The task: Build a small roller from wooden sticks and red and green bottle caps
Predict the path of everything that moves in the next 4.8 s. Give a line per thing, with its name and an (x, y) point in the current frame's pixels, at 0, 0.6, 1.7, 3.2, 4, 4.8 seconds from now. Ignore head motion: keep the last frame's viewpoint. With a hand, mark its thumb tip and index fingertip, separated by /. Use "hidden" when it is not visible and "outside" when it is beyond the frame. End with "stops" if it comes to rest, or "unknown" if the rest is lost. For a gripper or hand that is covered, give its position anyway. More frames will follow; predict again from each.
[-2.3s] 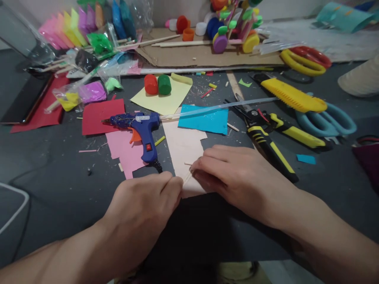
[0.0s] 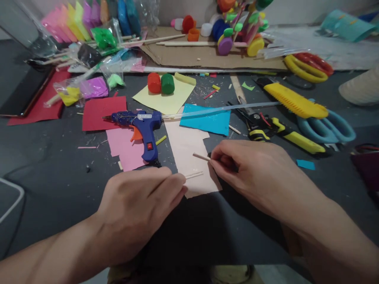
blue hot glue gun: (140, 125) (140, 125) (140, 125) (140, 125) (145, 124) (186, 63)
short wooden stick: (202, 158) (194, 186) (169, 192) (156, 232) (57, 101) hidden
small red paper piece: (104, 113) (104, 113) (104, 113) (104, 113) (104, 113) (123, 124)
left hand: (179, 185)/(177, 186) (187, 186)/(183, 194) (169, 188)/(167, 203) (163, 279)/(191, 206) unknown
right hand: (215, 159)/(220, 166) (207, 181)/(216, 187) (260, 136)/(251, 153) (139, 222)/(163, 226) (133, 135)/(146, 137) (179, 81)/(205, 123)

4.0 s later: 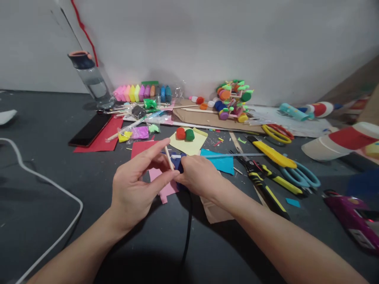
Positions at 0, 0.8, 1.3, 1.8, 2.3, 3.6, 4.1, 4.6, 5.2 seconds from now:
blue hot glue gun: (178, 163) (220, 147) (237, 136) (257, 148) (277, 160) (256, 178) hidden hidden (268, 188)
short wooden stick: (169, 159) (155, 160) (182, 183) (174, 183) (158, 182) (196, 185) (198, 184) (199, 183) (200, 197)
small red paper piece: (142, 149) (184, 167) (183, 188) (181, 189) (177, 189) stops
pink paper piece: (162, 183) (162, 183) (162, 183) (162, 183) (133, 155) (153, 167) stops
left hand: (177, 170)/(172, 138) (167, 169)/(155, 142) (187, 192)/(185, 178) (180, 192)/(174, 187) (167, 185)/(156, 182) (197, 194)/(197, 174) (202, 202)/(204, 171) (197, 201)/(206, 170) (195, 202)/(201, 188)
right hand: (169, 170)/(178, 172) (223, 158)/(230, 173) (232, 153)/(233, 166) unknown

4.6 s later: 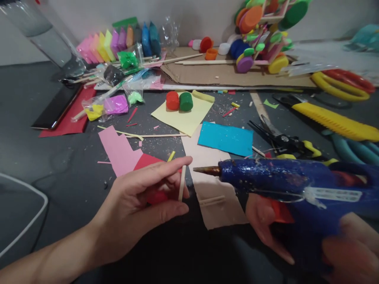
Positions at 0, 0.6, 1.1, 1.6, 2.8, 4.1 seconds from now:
blue hot glue gun: hidden (334, 191) (345, 189) (370, 190) outside (353, 196)
short wooden stick: (182, 183) (191, 197) (196, 213) hidden hidden (192, 209)
short wooden stick: (212, 200) (212, 200) (212, 200) hidden (199, 189) (204, 201)
beige paper sheet: (210, 180) (210, 180) (210, 180) hidden (211, 181) (219, 181)
left hand: (184, 205)/(197, 157) (185, 200)/(196, 180) (185, 202)/(209, 197) unknown

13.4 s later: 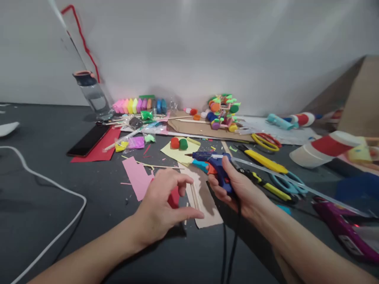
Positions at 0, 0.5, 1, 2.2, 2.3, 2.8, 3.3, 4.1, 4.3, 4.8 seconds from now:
blue hot glue gun: (214, 165) (198, 163) (158, 169) (154, 173) stops
short wooden stick: (186, 216) hidden hidden (203, 200) (201, 202) (201, 206) (201, 209) (202, 209) (201, 206) (201, 205)
short wooden stick: (192, 196) (210, 235) (205, 233) (193, 197) (194, 200) (195, 204) (196, 207) (197, 206) stops
short wooden stick: (195, 195) (214, 236) (209, 233) (195, 198) (196, 200) (197, 204) (199, 207) (199, 207) stops
left hand: (209, 218)/(193, 184) (229, 265)/(212, 220) (225, 260)/(205, 215) (202, 214)/(196, 188) (202, 215)/(196, 188) (202, 216)/(199, 192) (197, 221)/(199, 193) (202, 231)/(200, 194) (200, 222)/(198, 189) (193, 217)/(196, 198)
right hand: (218, 154)/(214, 179) (194, 157)/(191, 177) (159, 171)/(167, 179) (199, 210)/(201, 190) (200, 210)/(201, 189) (199, 219)/(200, 194) (198, 221)/(199, 195) (199, 222)/(201, 196) (198, 217)/(200, 193) (200, 211)/(197, 195)

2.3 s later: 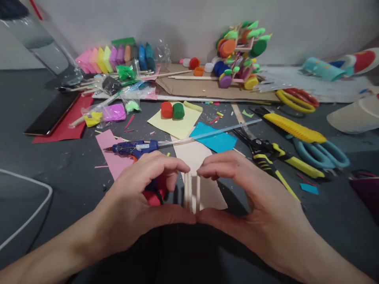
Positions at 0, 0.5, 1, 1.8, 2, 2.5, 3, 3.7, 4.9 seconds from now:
short wooden stick: (198, 193) (197, 199) (197, 203) (199, 203) (198, 198) (200, 189) stops
short wooden stick: (187, 191) (188, 196) (189, 202) (190, 202) (190, 195) (195, 189) (199, 190) stops
short wooden stick: (190, 192) (192, 197) (193, 202) (194, 202) (193, 196) (197, 189) stops
left hand: (199, 213)/(191, 173) (198, 213)/(195, 179) (191, 218)/(195, 182) (196, 236)/(195, 182) (195, 223)/(194, 174) (188, 206)/(192, 182) (202, 199)/(194, 185) (206, 192)/(196, 188) (201, 188)/(196, 182)
right hand: (195, 206)/(198, 175) (193, 219)/(195, 183) (191, 223)/(195, 185) (192, 227)/(197, 186) (192, 217)/(196, 181) (197, 197)/(195, 178) (202, 201)/(203, 178) (200, 195)/(201, 180) (202, 195)/(205, 182)

